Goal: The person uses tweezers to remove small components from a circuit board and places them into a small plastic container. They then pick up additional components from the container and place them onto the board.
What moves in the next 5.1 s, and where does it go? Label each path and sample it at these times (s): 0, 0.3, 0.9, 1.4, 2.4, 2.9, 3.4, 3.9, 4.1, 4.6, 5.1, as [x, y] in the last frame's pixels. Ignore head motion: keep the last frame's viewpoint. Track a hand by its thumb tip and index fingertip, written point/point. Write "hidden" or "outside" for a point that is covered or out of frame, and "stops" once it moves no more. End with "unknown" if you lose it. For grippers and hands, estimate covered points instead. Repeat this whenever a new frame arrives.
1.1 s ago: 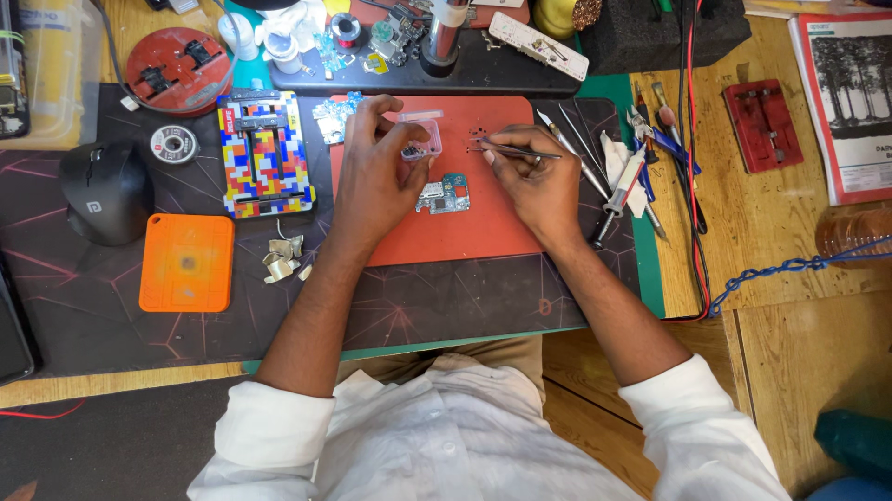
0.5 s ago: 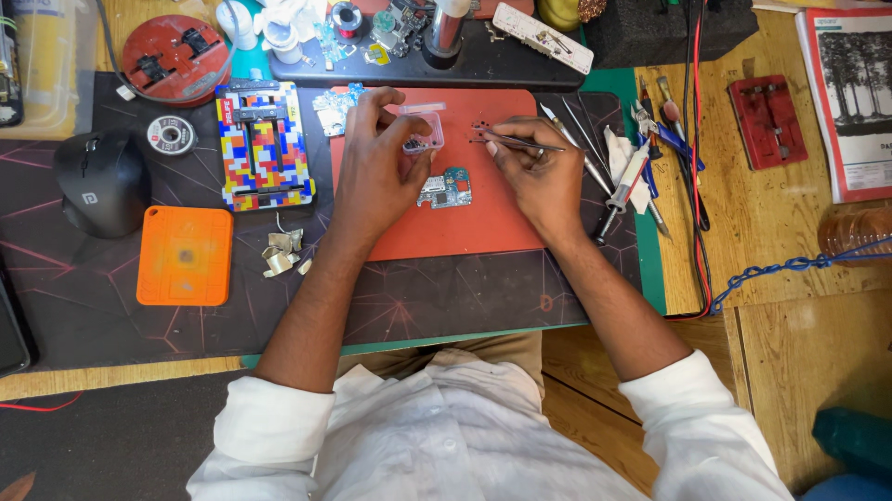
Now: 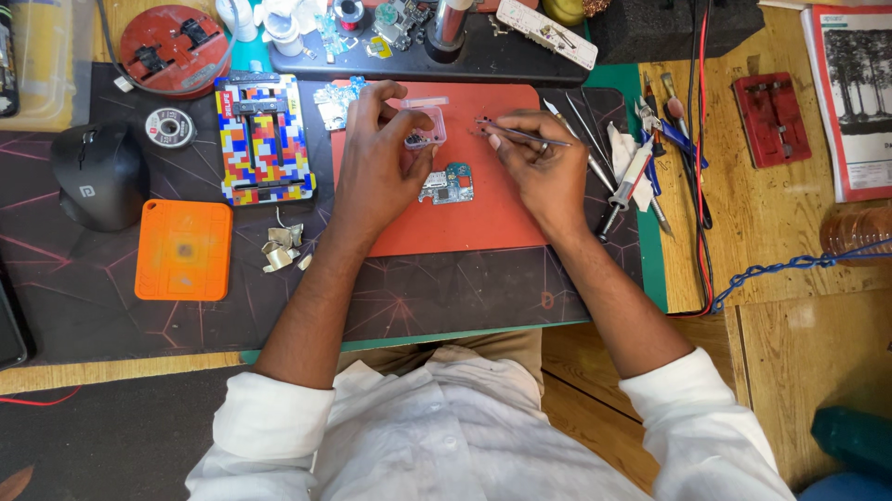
metal tweezers: [527, 135] [518, 134] [520, 129] [518, 132] [516, 132] [519, 129] [522, 133] [496, 132] [510, 130] [519, 132] [525, 135]
left hand: [432, 152]/[425, 123] [430, 153]/[425, 123] [430, 153]/[424, 126] [429, 152]/[424, 123] [427, 149]/[423, 122] [426, 150]/[422, 124] [419, 146]/[421, 120] [425, 139]/[429, 129] [420, 139]/[422, 130] [401, 135]/[416, 110] [407, 138]/[414, 114]
right hand: [496, 139]/[499, 125] [491, 138]/[494, 122] [491, 132]/[495, 115] [491, 136]/[495, 119] [488, 136]/[492, 120] [490, 133]/[496, 115] [484, 138]/[490, 117] [461, 141]/[470, 119] [473, 137]/[483, 116] [492, 132]/[501, 118] [494, 133]/[503, 117]

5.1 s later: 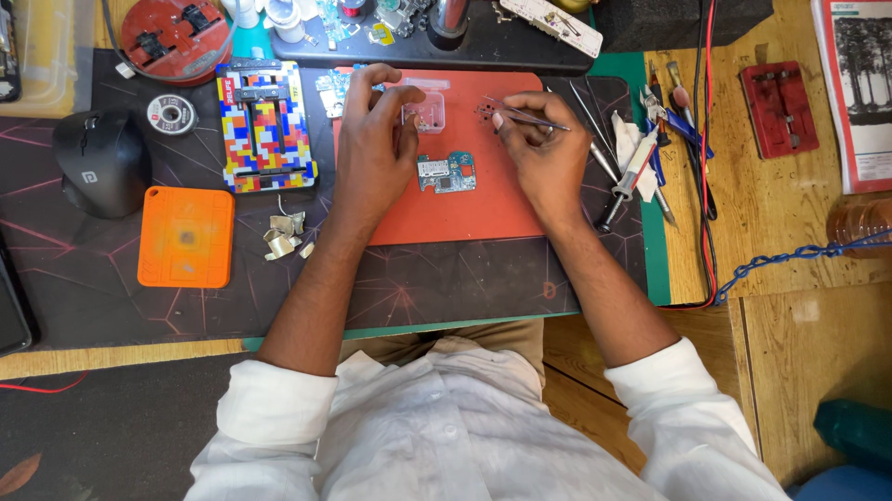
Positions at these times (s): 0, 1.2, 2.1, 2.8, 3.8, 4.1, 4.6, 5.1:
metal tweezers: [531, 120] [493, 127] [536, 125] [528, 124] [534, 120] [532, 119] [528, 123] [523, 122]
left hand: [411, 122]/[418, 97] [429, 129]/[435, 113] [411, 117]/[421, 106] [415, 110]/[421, 95] [422, 112]/[420, 95] [414, 111]/[423, 98] [411, 106]/[419, 94] [436, 123]/[434, 106]
right hand: [499, 118]/[509, 101] [459, 129]/[468, 113] [507, 125]/[511, 111] [488, 125]/[499, 107] [493, 122]/[505, 102] [500, 121]/[508, 106] [498, 123]/[505, 109] [484, 123]/[495, 106]

